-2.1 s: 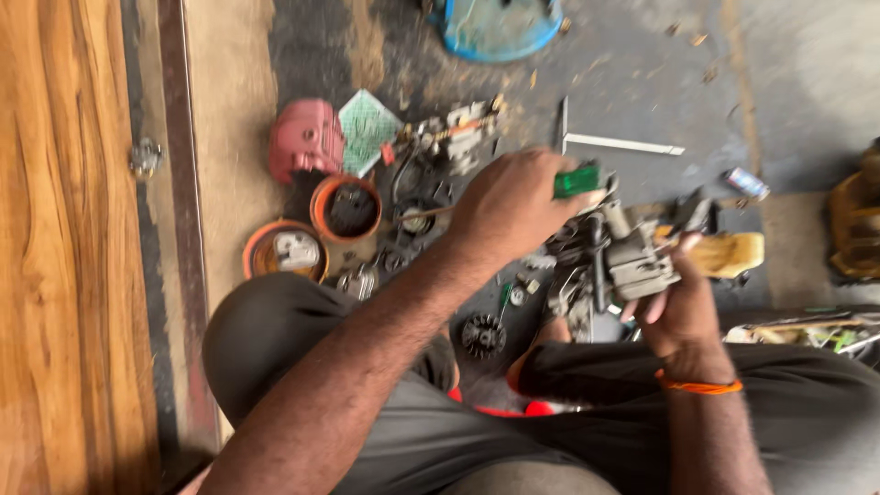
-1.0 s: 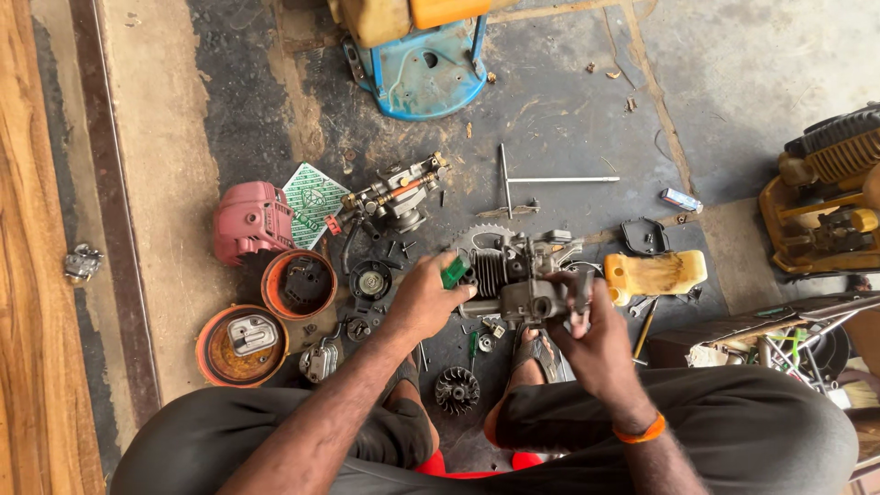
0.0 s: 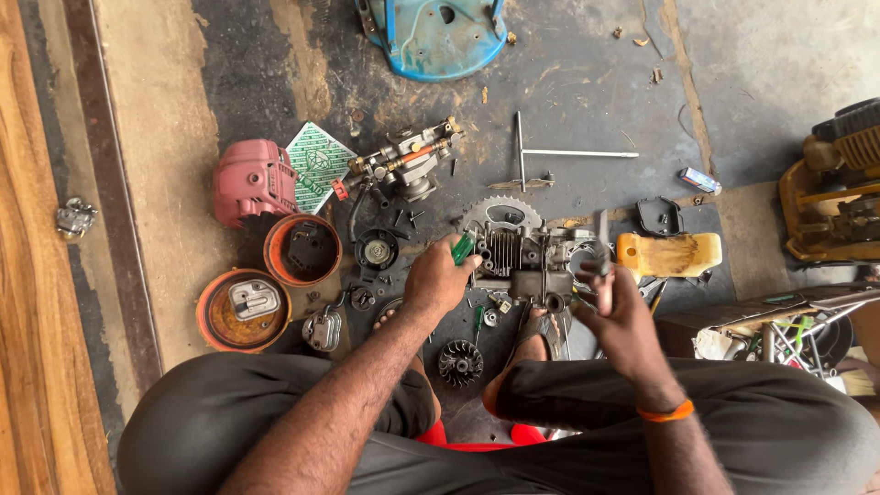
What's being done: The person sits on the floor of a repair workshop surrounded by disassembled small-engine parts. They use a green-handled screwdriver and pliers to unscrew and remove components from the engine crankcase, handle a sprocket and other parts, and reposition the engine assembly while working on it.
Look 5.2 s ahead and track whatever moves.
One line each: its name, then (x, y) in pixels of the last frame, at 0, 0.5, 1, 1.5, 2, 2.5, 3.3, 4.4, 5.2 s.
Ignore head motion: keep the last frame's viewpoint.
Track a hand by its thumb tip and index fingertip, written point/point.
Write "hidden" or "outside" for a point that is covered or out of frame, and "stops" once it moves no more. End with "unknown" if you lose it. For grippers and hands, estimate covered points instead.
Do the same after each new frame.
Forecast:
grey engine block with finned cylinder: (529, 264) (536, 251) (543, 227) (549, 235) (542, 224) (548, 227) (539, 273) (539, 267) (562, 239)
green-handled screwdriver: (463, 249) (474, 245) (484, 243) (488, 260) (490, 248) (493, 240) (483, 244) (475, 250) (462, 210)
pink-handled pliers: (602, 264) (652, 203) (588, 179) (577, 184) stops
small metal bolt: hidden hidden hidden hidden hidden (531, 138) (608, 240) hidden hidden
left hand: (480, 260)/(463, 245) (490, 252)/(475, 246) (485, 241)/(473, 224) (489, 263)/(476, 232) (489, 247)/(477, 221) (497, 241)/(484, 221) (490, 256)/(479, 250) (495, 250)/(487, 264) (501, 205)/(499, 191)
right hand: (572, 305)/(588, 266) (660, 226)/(679, 218) (583, 174)/(600, 154) (508, 195)/(500, 188) (495, 201)/(484, 204) (531, 127)/(523, 138) (619, 257)/(605, 232) (566, 277)/(559, 268) (571, 284)/(598, 245)

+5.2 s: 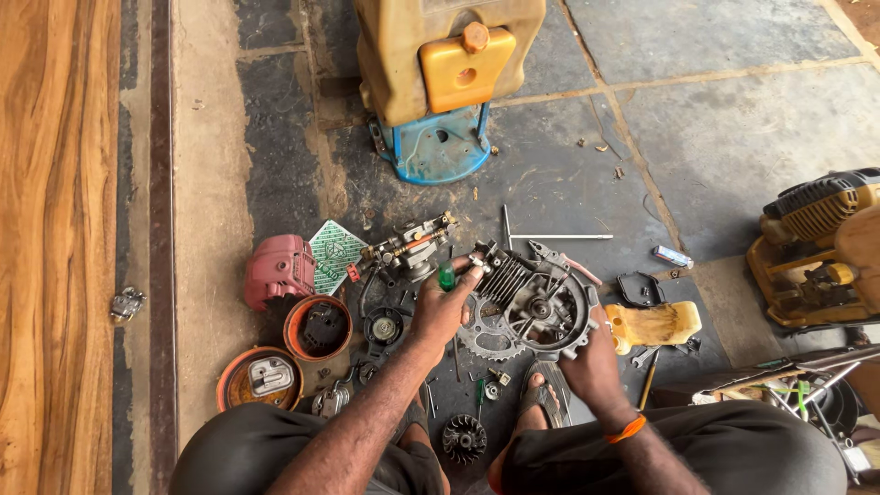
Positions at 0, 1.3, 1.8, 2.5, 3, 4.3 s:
grey engine block with finned cylinder: (533, 300) (501, 313) (504, 314) stops
green-handled screwdriver: (447, 278) (452, 281) (460, 286) (473, 296) stops
small metal bolt: hidden hidden (554, 339) (527, 307) stops
left hand: (478, 271)/(478, 262) (471, 276)/(468, 270) (479, 281)/(476, 272) (493, 292)/(487, 278) stops
right hand: (549, 342)/(567, 305) (503, 374)/(535, 343) (553, 342)/(562, 336) (530, 314)/(528, 301) (528, 315)/(526, 305) (527, 313)/(531, 309)

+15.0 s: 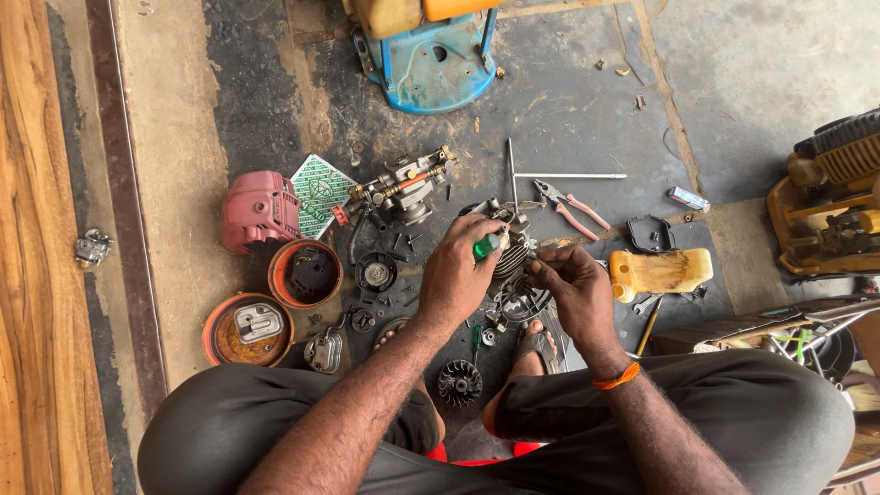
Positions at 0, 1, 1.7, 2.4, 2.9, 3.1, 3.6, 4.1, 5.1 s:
grey engine block with finned cylinder: (513, 272) (514, 272) (515, 271) (513, 269) (513, 268) (513, 267) (512, 266) (507, 262) (509, 308)
green-handled screwdriver: (485, 246) (488, 246) (485, 245) (475, 241) (468, 238) (463, 238) (462, 235) (451, 232) (457, 256)
left hand: (502, 246)/(499, 227) (504, 245)/(499, 228) (502, 245)/(498, 226) (495, 237)/(492, 224) (488, 235)/(486, 223) (486, 234)/(484, 224) (484, 232)/(481, 222) (473, 228)/(470, 218) (474, 259)/(452, 273)
right hand: (538, 267)/(542, 261) (538, 268)/(538, 255) (540, 267)/(538, 253) (544, 255)/(544, 252) (581, 252)/(580, 247) (572, 267)/(574, 263) (559, 258)/(551, 265) (544, 269)/(550, 262) (561, 278)/(551, 273)

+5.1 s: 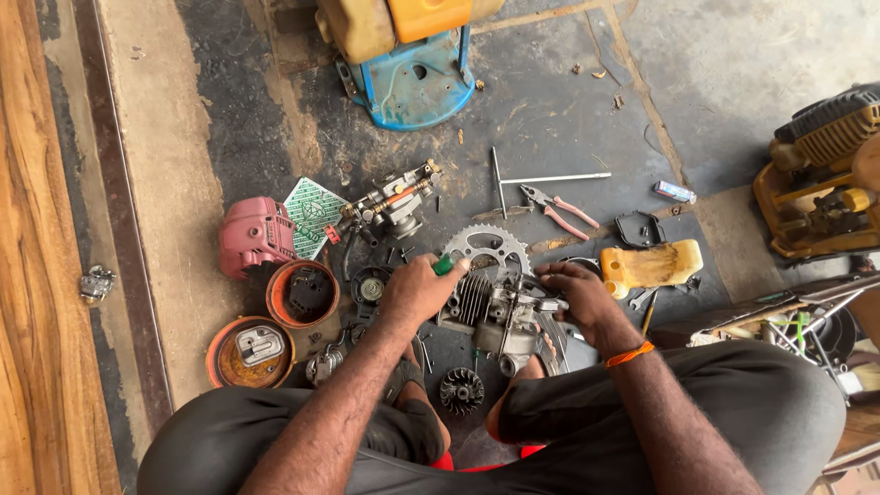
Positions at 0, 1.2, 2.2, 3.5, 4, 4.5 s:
grey engine block with finned cylinder: (500, 311) (485, 258) (490, 268) (495, 277) stops
green-handled screwdriver: (445, 264) (419, 234) (432, 240) (107, 303) (306, 431) (290, 455)
left hand: (462, 265)/(442, 280) (442, 233)/(423, 263) (453, 236)/(432, 259) (17, 270)/(115, 237) (253, 415)/(277, 418) (237, 462)/(265, 449)
right hand: (549, 279)/(539, 274) (533, 243)/(520, 244) (531, 270)/(523, 275) (799, 413)/(750, 346) unknown

